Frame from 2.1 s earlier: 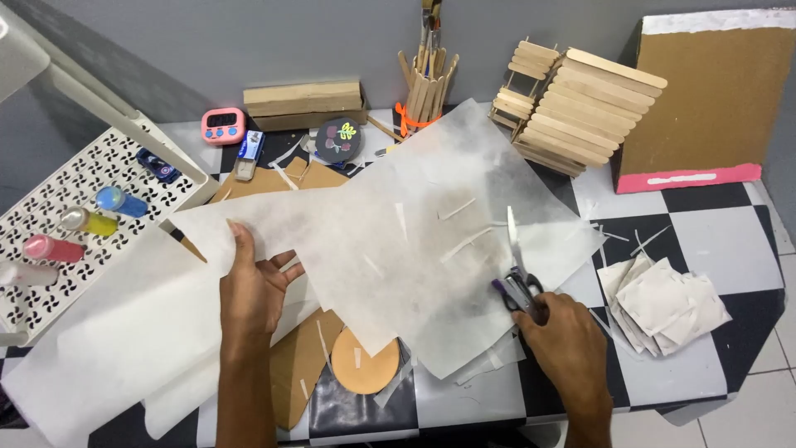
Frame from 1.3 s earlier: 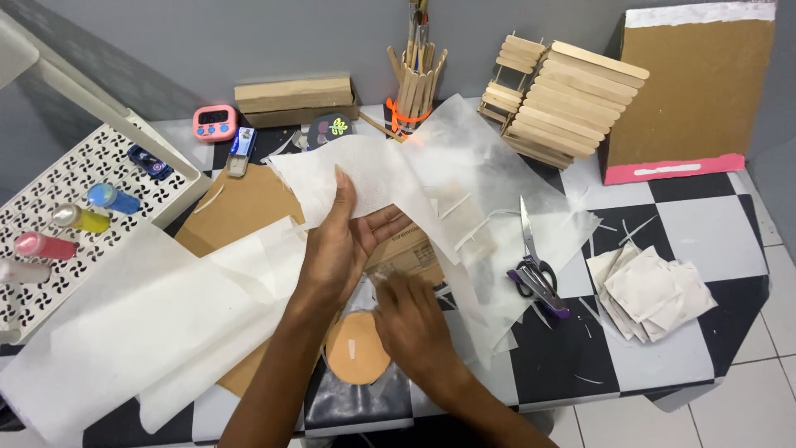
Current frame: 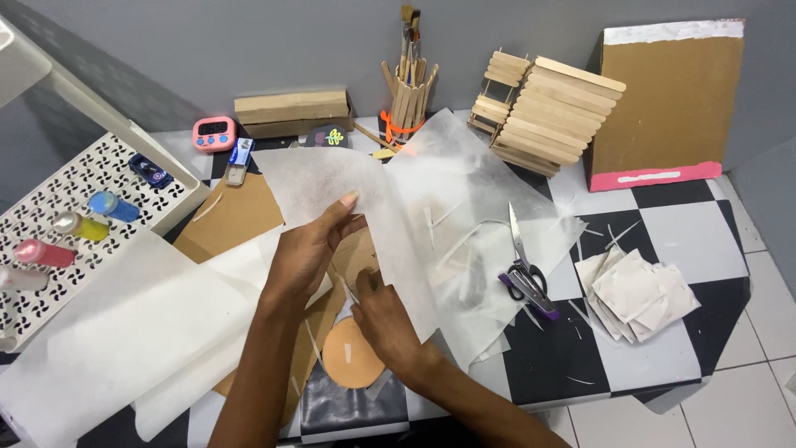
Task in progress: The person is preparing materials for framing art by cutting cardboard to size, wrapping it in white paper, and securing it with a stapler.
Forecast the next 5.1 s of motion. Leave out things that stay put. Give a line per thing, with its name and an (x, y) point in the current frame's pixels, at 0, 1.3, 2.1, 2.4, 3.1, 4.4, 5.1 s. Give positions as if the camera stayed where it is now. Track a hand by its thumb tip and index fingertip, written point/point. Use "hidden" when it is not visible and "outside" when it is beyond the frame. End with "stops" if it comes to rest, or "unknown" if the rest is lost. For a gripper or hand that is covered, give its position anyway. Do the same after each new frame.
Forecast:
translucent white paper sheet: (417, 224) (384, 237) (422, 280) (427, 275) (427, 280) (433, 275) (437, 265)
creased cardboard rectangle: (357, 255) (477, 227) (394, 197) (393, 203) (394, 211) (383, 195) (378, 193)
left hand: (354, 197)/(364, 200) (335, 200)/(336, 195) (339, 248)/(348, 216) (281, 200)/(334, 203) (349, 229)/(366, 228) (335, 224)/(346, 224) (328, 218)/(338, 216)
right hand: (362, 300)/(373, 274) (567, 139)/(590, 121) (331, 123)/(332, 110) (324, 140)/(321, 130) (312, 158)/(314, 151) (385, 115)/(383, 73) (433, 179)/(457, 119)

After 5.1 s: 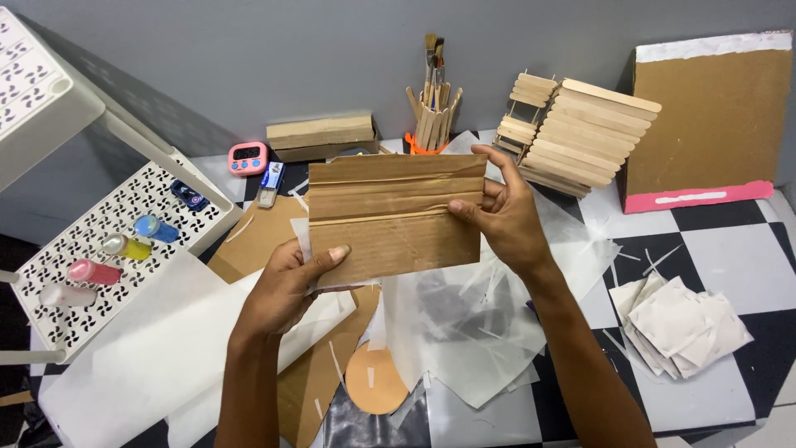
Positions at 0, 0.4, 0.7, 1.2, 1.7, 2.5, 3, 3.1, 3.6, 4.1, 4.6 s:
black-handled scissors: (557, 295) (557, 295) (557, 295) (557, 295) (557, 295) (545, 285) (545, 283) (544, 282) (539, 278) (519, 251) (554, 232)
translucent white paper sheet: (454, 292) (448, 293) (449, 292) (445, 293) (438, 269) (449, 296) (448, 300) (450, 301) (445, 304) (446, 307) (485, 295)
creased cardboard rectangle: (396, 219) (393, 223) (392, 226) (380, 228) (328, 231) (393, 220) (396, 223) (395, 221) (399, 217) (401, 221) (444, 208)
left hand: (346, 245)/(356, 242) (341, 248)/(354, 245) (338, 252)/(351, 243) (336, 259)/(339, 245) (302, 265)/(302, 247) (348, 266)/(354, 240) (349, 268)/(356, 245) (348, 268)/(356, 245) (360, 256)/(361, 237) (356, 258)/(358, 244) (315, 259)/(284, 229)
right hand: (450, 205)/(475, 144) (449, 210)/(477, 152) (447, 209)/(475, 153) (432, 219)/(461, 163) (497, 275)/(507, 254) (532, 321)/(553, 300) (542, 316)/(558, 300) (544, 314)/(557, 303) (552, 284)/(555, 298) (520, 258)/(522, 224) (506, 250)/(526, 212)

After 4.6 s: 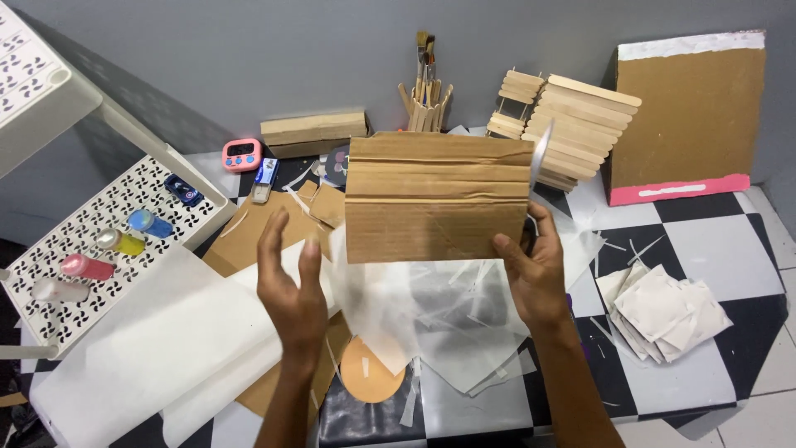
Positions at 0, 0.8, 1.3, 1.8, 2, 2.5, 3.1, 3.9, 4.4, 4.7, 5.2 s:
black-handled scissors: (536, 180) (560, 210) (485, 306) (447, 330) (447, 320) (453, 303) (452, 304) (458, 303) (456, 299) (456, 295) (472, 296)
creased cardboard rectangle: (438, 197) (429, 216) (390, 208) (382, 203) (396, 208) (428, 219) (433, 222) (450, 227) (450, 227) (449, 227) (451, 215)
left hand: (313, 244)/(283, 215) (396, 243)/(383, 228) (357, 251)/(362, 246) (374, 256)/(339, 236) (389, 260)/(356, 239) (416, 266)/(392, 245) (419, 267)/(392, 243) (432, 273)/(411, 250) (433, 272)/(414, 251) (434, 272)/(414, 252) (437, 261)/(416, 236)
right hand: (498, 236)/(516, 200) (516, 247)/(524, 232) (497, 335)/(462, 298) (441, 388)/(426, 332) (430, 367)/(426, 321) (435, 349)/(433, 304) (435, 349)/(431, 308) (444, 346)/(443, 314) (449, 343)/(442, 316) (443, 343)/(441, 316) (447, 331)/(441, 302)

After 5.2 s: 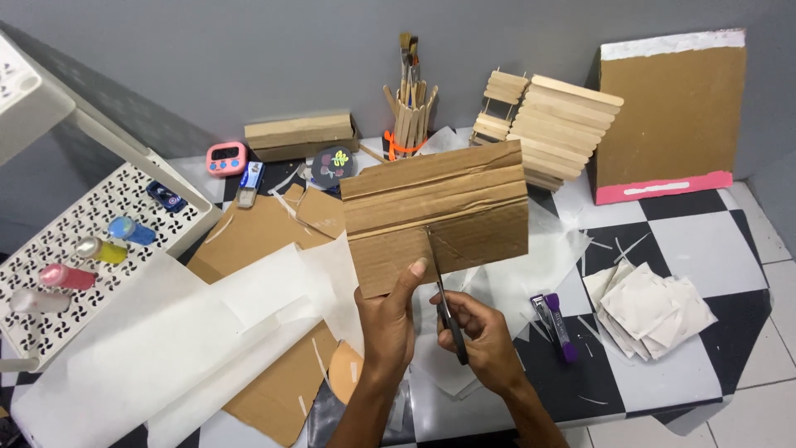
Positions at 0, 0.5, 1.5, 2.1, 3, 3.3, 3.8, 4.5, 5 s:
black-handled scissors: (445, 302) (454, 307) (451, 303) (454, 327) (440, 311) (440, 310) (445, 310) (449, 301) (446, 297)
creased cardboard rectangle: (435, 215) (441, 221) (437, 225) (416, 205) (383, 193) (387, 197) (391, 195) (400, 203) (406, 203)
left hand: (422, 263)/(401, 237) (405, 245)/(405, 224) (408, 248)/(407, 232) (352, 230)/(366, 229) (413, 264)/(395, 240) (415, 268)/(397, 244) (413, 267)/(398, 244) (425, 273)/(422, 261) (413, 236)/(414, 232)
right hand: (434, 333)/(429, 303) (447, 340)/(442, 308) (443, 332)/(440, 308) (453, 371)/(434, 321) (433, 348)/(425, 310) (437, 349)/(427, 313) (438, 350)/(433, 317) (447, 334)/(443, 308) (440, 335)/(436, 309)

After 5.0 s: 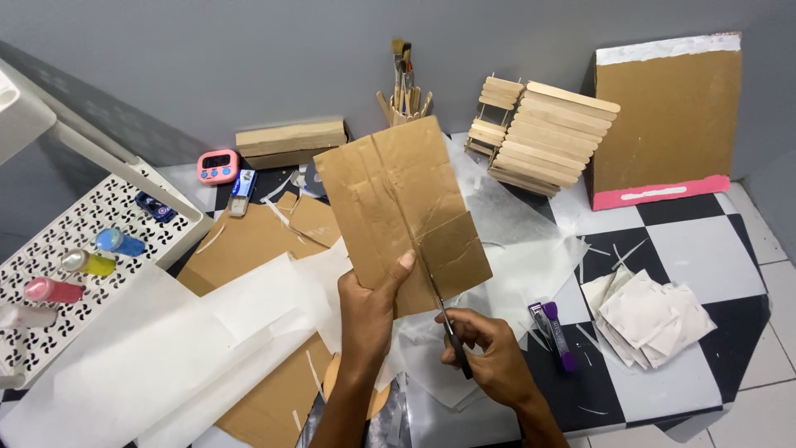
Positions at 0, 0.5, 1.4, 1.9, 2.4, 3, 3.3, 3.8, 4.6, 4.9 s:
black-handled scissors: (444, 311) (445, 314) (449, 307) (449, 313) (454, 311) (472, 296) (494, 275) (484, 253) stops
translucent white paper sheet: (498, 261) (498, 261) (498, 261) (498, 261) (498, 261) (498, 261) (498, 261) (413, 266) (415, 289) (432, 296)
creased cardboard rectangle: (402, 215) (401, 221) (405, 219) (405, 220) (413, 222) (338, 208) (300, 220) (286, 232) stops
small printed cardboard square: hidden hidden hidden hidden hidden (447, 285) (447, 285) (443, 285) (450, 278) (410, 306)
left hand: (409, 252)/(411, 247) (410, 256)/(410, 250) (418, 260)/(416, 249) (415, 261)/(412, 246) (417, 261)/(414, 246) (339, 240)/(328, 225) (277, 239)/(251, 209) (296, 293)/(281, 327) (275, 288)/(231, 251) (335, 297)/(306, 249)
right hand: (438, 350)/(434, 323) (437, 353)/(435, 326) (448, 345)/(446, 308) (443, 351)/(436, 321) (451, 343)/(449, 309) (484, 328)/(484, 286) (498, 301)/(502, 290) (453, 291)/(454, 258) (452, 284)/(453, 275) (406, 308)/(412, 310)

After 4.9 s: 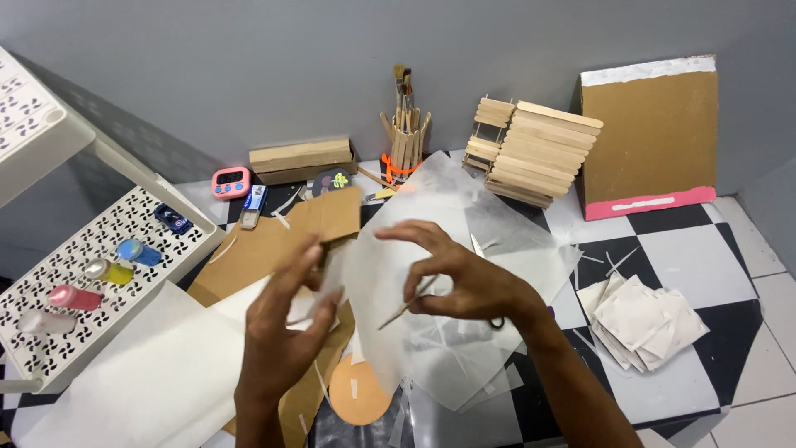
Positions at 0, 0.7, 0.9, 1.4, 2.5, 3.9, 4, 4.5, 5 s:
black-handled scissors: (484, 264) (484, 264) (484, 264) (484, 264) (484, 264) (484, 264) (484, 264) (484, 264) (386, 265)
translucent white paper sheet: (423, 274) (432, 251) (426, 258) (380, 216) (394, 164) (393, 313) (395, 315) (341, 327) (354, 328)
small printed cardboard square: (408, 304) (384, 228) (358, 238) (380, 191) (534, 169) (403, 223) (407, 218) (235, 214) (263, 225)
left hand: (339, 296)/(314, 248) (395, 279)/(377, 225) (409, 275)/(363, 227) (353, 286)/(357, 283) (251, 209)/(242, 166) (368, 181)/(375, 168) (382, 201)/(382, 179) (218, 218)/(227, 203) (248, 227)/(241, 196)
right hand: (405, 307)/(410, 308) (388, 229)/(391, 216) (364, 244)/(364, 228) (397, 195)/(403, 180) (545, 160)/(594, 152) (415, 219)/(417, 201) (422, 211)/(425, 194) (399, 282)/(407, 285) (372, 291)/(382, 269)

